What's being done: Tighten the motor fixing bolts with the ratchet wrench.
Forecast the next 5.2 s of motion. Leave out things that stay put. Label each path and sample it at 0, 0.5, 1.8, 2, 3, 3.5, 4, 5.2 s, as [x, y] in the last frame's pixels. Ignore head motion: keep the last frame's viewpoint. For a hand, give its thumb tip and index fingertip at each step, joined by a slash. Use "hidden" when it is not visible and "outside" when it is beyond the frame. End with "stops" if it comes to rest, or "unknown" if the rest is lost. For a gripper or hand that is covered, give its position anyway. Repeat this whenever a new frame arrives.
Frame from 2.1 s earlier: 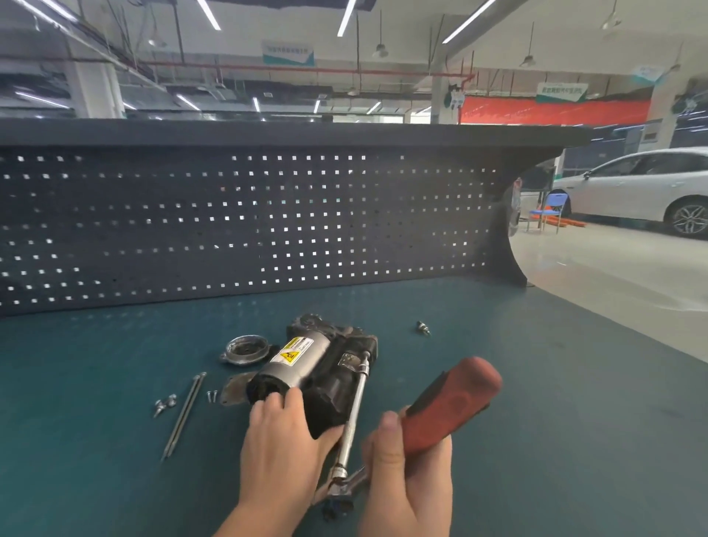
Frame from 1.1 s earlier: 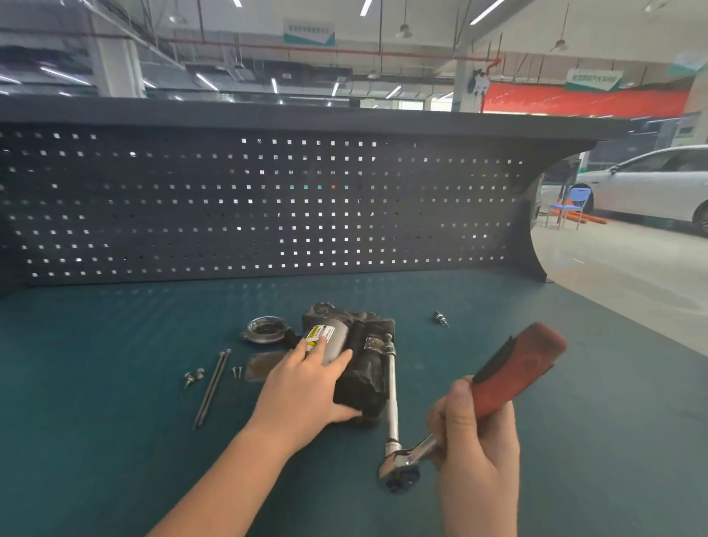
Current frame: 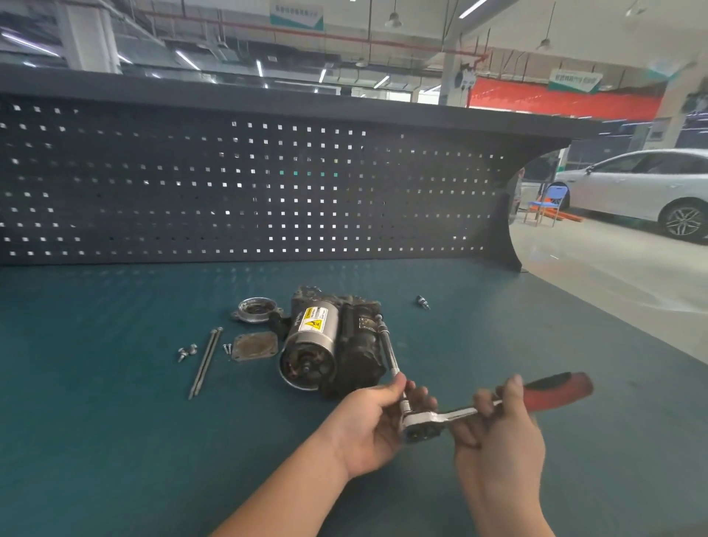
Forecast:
red-handled ratchet wrench with extension: [487, 406] [446, 350] [478, 370] [483, 414] [492, 402] [353, 348] [430, 333] [418, 320]
left hand: [410, 381]/[417, 394] [412, 381]/[427, 382] [407, 380]/[431, 387] [410, 388]/[429, 393] [414, 391]/[419, 394] unknown
right hand: [511, 372]/[505, 389] [434, 327]/[432, 344] [499, 336]/[488, 355] [523, 383]/[508, 400] [522, 369]/[505, 385] [335, 352]/[357, 360] [427, 294]/[436, 331] [378, 290]/[387, 342]

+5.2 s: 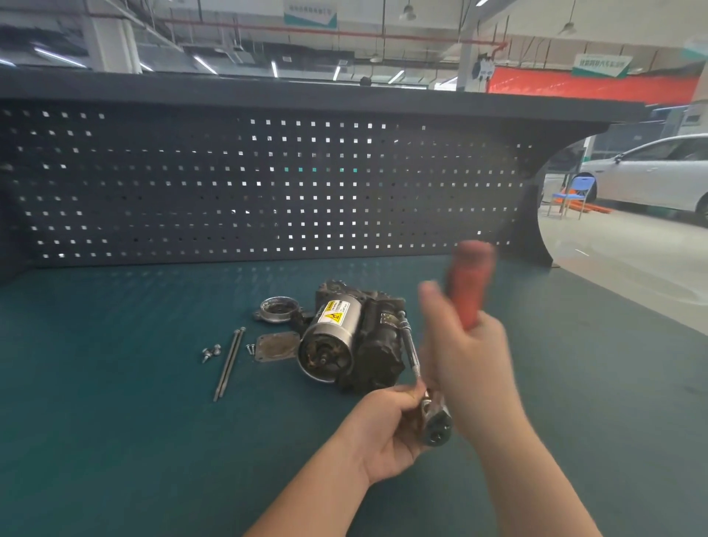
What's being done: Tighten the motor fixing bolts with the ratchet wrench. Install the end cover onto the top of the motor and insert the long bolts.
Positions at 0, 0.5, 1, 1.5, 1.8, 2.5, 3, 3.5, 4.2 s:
red-handled ratchet wrench with extension: [460, 321] [485, 336] [469, 343] [449, 351] [525, 374] [512, 342] [503, 347] stops
silver and black motor assembly: [350, 337] [350, 337] [350, 337] [346, 319] [344, 320] [353, 317] [351, 312] [349, 312] [375, 360]
right hand: [413, 288]/[424, 346] [472, 292]/[488, 348] [448, 303]/[464, 350] [422, 347]/[443, 404] [507, 316]/[548, 375] [524, 312]/[522, 324] [428, 289]/[440, 302] [388, 296]/[394, 305] [359, 291]/[406, 281]

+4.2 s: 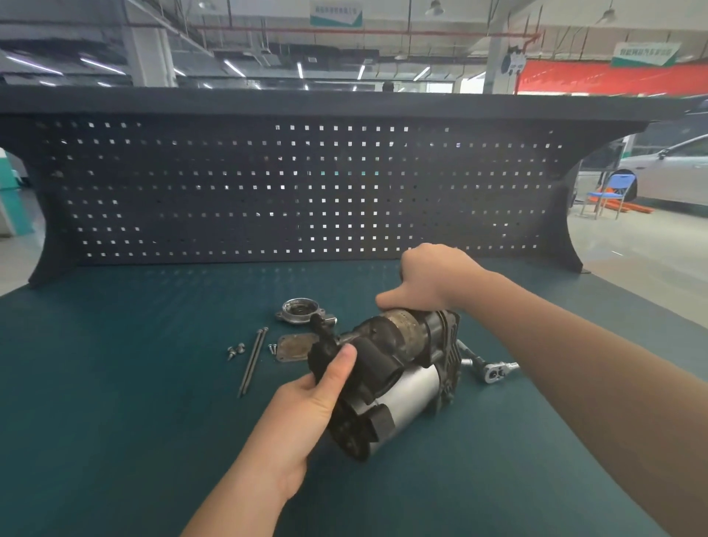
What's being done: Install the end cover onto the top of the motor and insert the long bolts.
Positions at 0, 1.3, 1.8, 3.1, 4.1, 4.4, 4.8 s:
silver and black motor assembly: [387, 371] [374, 364] [355, 335] [416, 336] [410, 331] [410, 332] [403, 324]
left hand: [353, 349]/[371, 376] [373, 435]/[295, 342] [345, 352]/[283, 232] [438, 296]/[372, 237] [382, 271]/[384, 261] [394, 256]/[394, 259] [279, 311]/[280, 285]
right hand: [377, 297]/[423, 289] [412, 288]/[402, 311] [407, 290]/[426, 306] [419, 291]/[405, 291] [387, 327]/[413, 252] [378, 306]/[414, 265] [383, 305]/[416, 266]

